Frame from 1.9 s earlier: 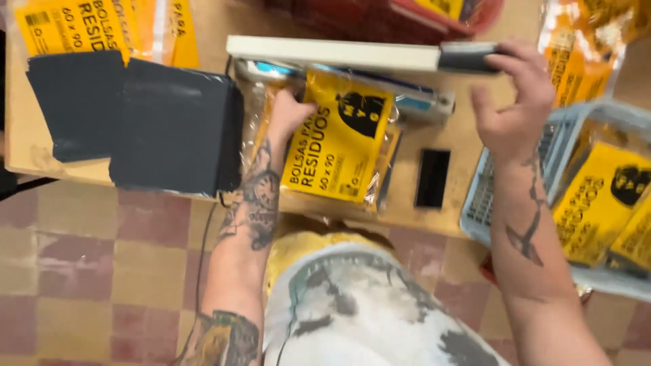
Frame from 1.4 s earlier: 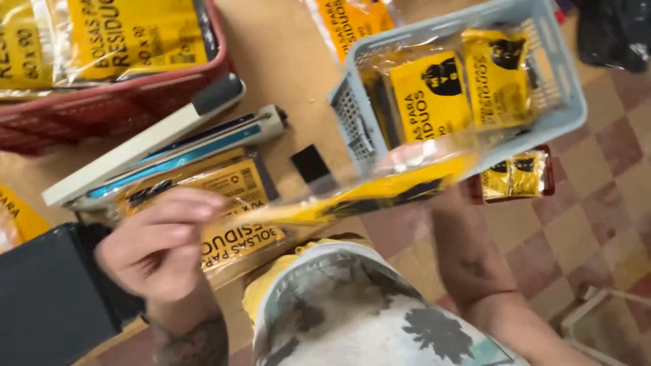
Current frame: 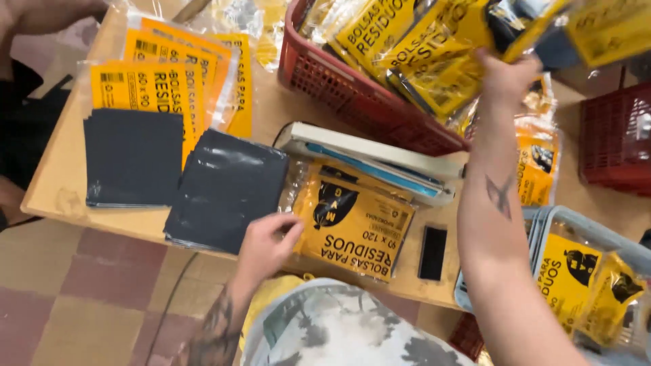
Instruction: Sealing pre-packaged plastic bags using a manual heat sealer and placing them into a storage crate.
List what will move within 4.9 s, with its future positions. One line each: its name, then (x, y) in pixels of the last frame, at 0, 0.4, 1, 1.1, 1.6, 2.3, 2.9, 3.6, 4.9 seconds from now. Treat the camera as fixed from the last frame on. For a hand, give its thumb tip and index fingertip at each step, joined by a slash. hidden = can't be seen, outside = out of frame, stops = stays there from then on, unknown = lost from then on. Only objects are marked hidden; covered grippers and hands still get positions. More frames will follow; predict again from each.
heat sealer lever arm: (392, 150) (392, 150) (392, 150) (392, 150) (369, 154) (364, 158) (375, 152) (411, 154) (411, 154)
yellow trash bag pack: (488, 36) (382, 216) (360, 214) (358, 212) (363, 208) (363, 206) (360, 211) (532, 296) hidden
left hand: (303, 226)/(306, 222) (362, 200)/(362, 181) (335, 173)/(321, 173) (338, 182)/(321, 173) (350, 172)/(338, 174) (344, 169)/(338, 174) (353, 184)/(330, 171) (466, 261)/(471, 251) (240, 305)/(238, 309)
right hand: (478, 53)/(500, 45) (416, 231)/(425, 212) (411, 189)/(406, 196) (462, 197)/(455, 194) (426, 173)/(432, 179) (429, 171)/(428, 171) (437, 168)/(445, 170) (530, 315)/(521, 292) outside

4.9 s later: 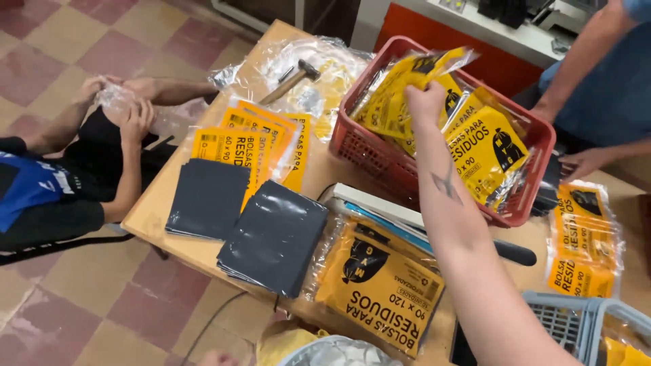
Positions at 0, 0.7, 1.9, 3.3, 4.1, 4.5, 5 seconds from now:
heat sealer lever arm: (427, 222) (427, 222) (394, 226) (428, 226) stops
yellow trash bag pack: (412, 89) (372, 306) (385, 288) (417, 300) outside stops
yellow trash bag pack: hidden hidden hidden hidden (511, 178) (478, 157) (498, 146)
left hand: (251, 350)/(247, 355) (365, 261)/(362, 265) (374, 245)/(352, 235) (412, 289)/(418, 282) (400, 308)/(403, 302) (339, 328)/(336, 312) (327, 284)/(331, 269)
right hand: (397, 93)/(410, 89) (422, 293)/(423, 297) (460, 254)/(468, 264) (488, 336)/(498, 308) outside (480, 174)/(497, 183) (530, 162)/(551, 151)

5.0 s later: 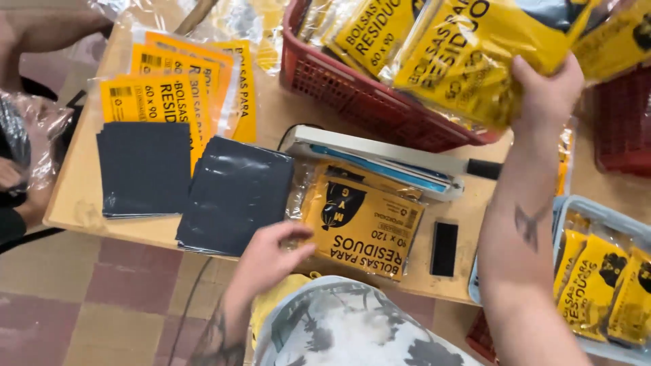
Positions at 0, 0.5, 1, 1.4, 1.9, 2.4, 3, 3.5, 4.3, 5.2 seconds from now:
heat sealer lever arm: (399, 153) (399, 153) (399, 153) (399, 153) (416, 156) (375, 157) (373, 159) (377, 159) (396, 157) (396, 157)
yellow trash bag pack: (478, 51) (370, 237) (376, 229) (372, 226) (373, 214) (372, 212) (367, 214) (368, 216) (604, 356) (589, 279)
yellow trash bag pack: hidden hidden hidden hidden hidden hidden hidden hidden (622, 140) (442, 71)
left hand: (315, 244)/(315, 226) (355, 217)/(354, 207) (360, 189)/(346, 181) (350, 171)/(348, 178) (360, 173)/(346, 167) (355, 174)/(333, 173) (353, 179)/(333, 177) (365, 186)/(341, 176) (513, 300)/(519, 288) (323, 284)/(320, 276)
right hand: (512, 63)/(534, 46) (396, 230)/(406, 217) (421, 196)/(414, 196) (417, 197)/(411, 199) (500, 171)/(496, 167) (429, 176)/(429, 172) (427, 177)/(430, 172) (428, 177)/(433, 169) outside/(642, 341) (427, 76)/(445, 80)

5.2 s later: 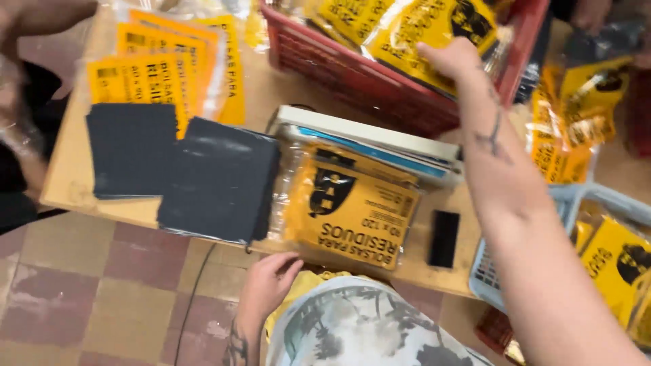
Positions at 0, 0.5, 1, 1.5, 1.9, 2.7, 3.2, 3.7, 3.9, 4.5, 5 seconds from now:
heat sealer lever arm: (381, 135) (381, 135) (381, 135) (381, 135) (381, 135) (381, 135) (367, 138) (360, 136) (358, 137) (356, 130) (392, 132)
yellow trash bag pack: (432, 36) (466, 39) (432, 153) (354, 226) (354, 212) (361, 199) (358, 199) (355, 192) (352, 191) (357, 191) (410, 219)
left hand: (299, 264)/(299, 257) (232, 241)/(235, 240) (321, 194)/(303, 119) (314, 172)/(318, 179) (334, 161)/(332, 168) (343, 163)/(331, 154) (341, 155)/(321, 154) (347, 159)/(335, 158) (346, 160)/(336, 159) (347, 162)/(332, 155) (380, 218)/(378, 204)
right hand: (420, 44)/(442, 49) (468, 51)/(489, 52) (458, 167)/(510, 98) (390, 191)/(393, 192) (388, 175)/(391, 173) (456, 170)/(447, 169) (423, 153)/(435, 159) (424, 155)/(427, 153) (425, 156)/(428, 152) (426, 151)/(430, 151) (443, 241)/(458, 215)

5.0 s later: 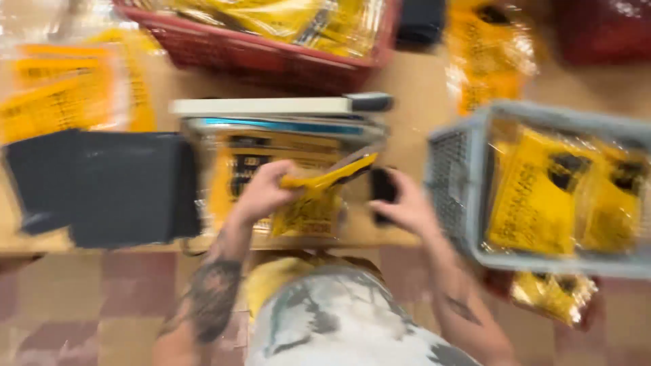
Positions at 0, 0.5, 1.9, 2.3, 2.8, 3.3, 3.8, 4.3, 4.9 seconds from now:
yellow trash bag pack: (325, 185) outside (539, 178) stops
yellow trash bag pack: hidden (329, 7) outside (237, 184) (290, 184) (289, 174) (274, 169) (264, 165) (284, 169)
left hand: (301, 193)/(295, 180) (336, 206)/(342, 185) (168, 284)/(159, 277) (218, 184)/(206, 164) (265, 143)/(261, 146) (267, 146)/(257, 148) (265, 140)/(259, 145) (265, 143)/(262, 147) (283, 148)/(267, 145)
right hand: (374, 199)/(385, 170) outside outside (300, 178)/(299, 158) (331, 142)/(330, 145) (355, 86)/(369, 89) (352, 113)/(362, 114) (350, 112)/(360, 116) (351, 113)/(362, 111)

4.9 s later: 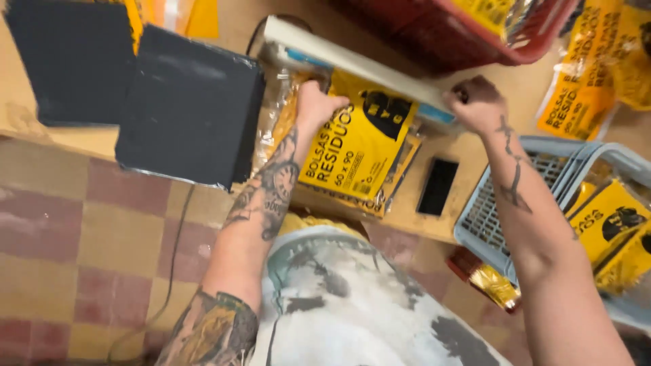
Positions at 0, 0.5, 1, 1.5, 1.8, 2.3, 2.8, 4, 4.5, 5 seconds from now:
heat sealer lever arm: (366, 67) (401, 67) (401, 67) (401, 67) (401, 67) (401, 67) (401, 67) (384, 67) (372, 69) (370, 69)
yellow trash bag pack: (356, 137) (410, 179) outside (608, 224) stops
yellow trash bag pack: hidden hidden outside outside outside outside (399, 125) (359, 138) stops
left hand: (353, 107)/(332, 94) (406, 190)/(409, 176) (422, 200)/(433, 193) (321, 229)/(318, 215) (225, 248)/(223, 237) (215, 227)/(210, 227) (347, 156)/(337, 83) (341, 91)/(323, 88) (347, 102)/(328, 92) (341, 102)/(324, 91)
right hand: (443, 95)/(452, 94) (429, 208)/(452, 167) outside (512, 90)/(535, 66) outside outside (442, 149)/(468, 113) (451, 91)/(466, 110) (446, 93)/(454, 106) (449, 91)/(454, 103)

